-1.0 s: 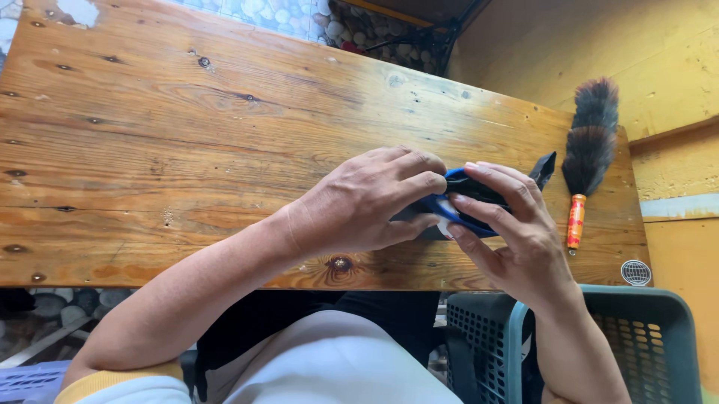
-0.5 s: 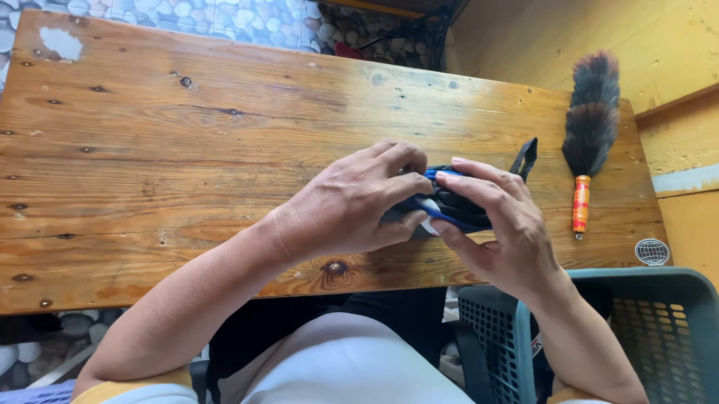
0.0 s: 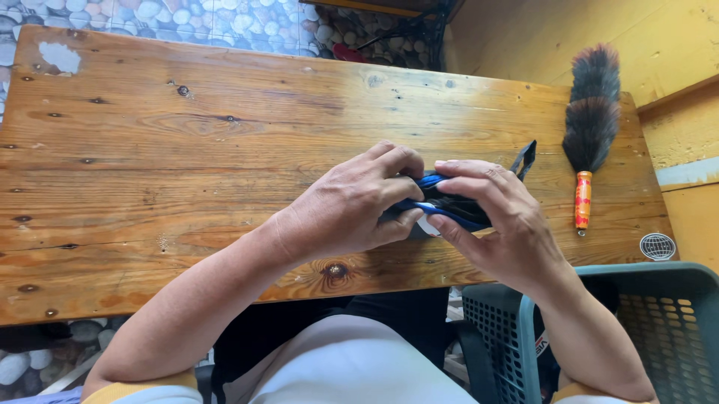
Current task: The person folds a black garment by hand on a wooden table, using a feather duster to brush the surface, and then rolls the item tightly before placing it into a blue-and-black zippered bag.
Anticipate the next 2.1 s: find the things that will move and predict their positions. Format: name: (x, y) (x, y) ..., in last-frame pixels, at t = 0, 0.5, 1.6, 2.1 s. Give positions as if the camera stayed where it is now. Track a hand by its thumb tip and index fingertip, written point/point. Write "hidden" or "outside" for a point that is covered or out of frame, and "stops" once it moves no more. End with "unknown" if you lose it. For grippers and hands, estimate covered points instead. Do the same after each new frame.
left hand: (422, 216)/(416, 198) (421, 216)/(435, 180) (424, 212)/(428, 187) (421, 205)/(426, 186)
right hand: (430, 220)/(437, 186) (428, 217)/(430, 196) (426, 216)/(428, 203) (427, 212)/(437, 194)

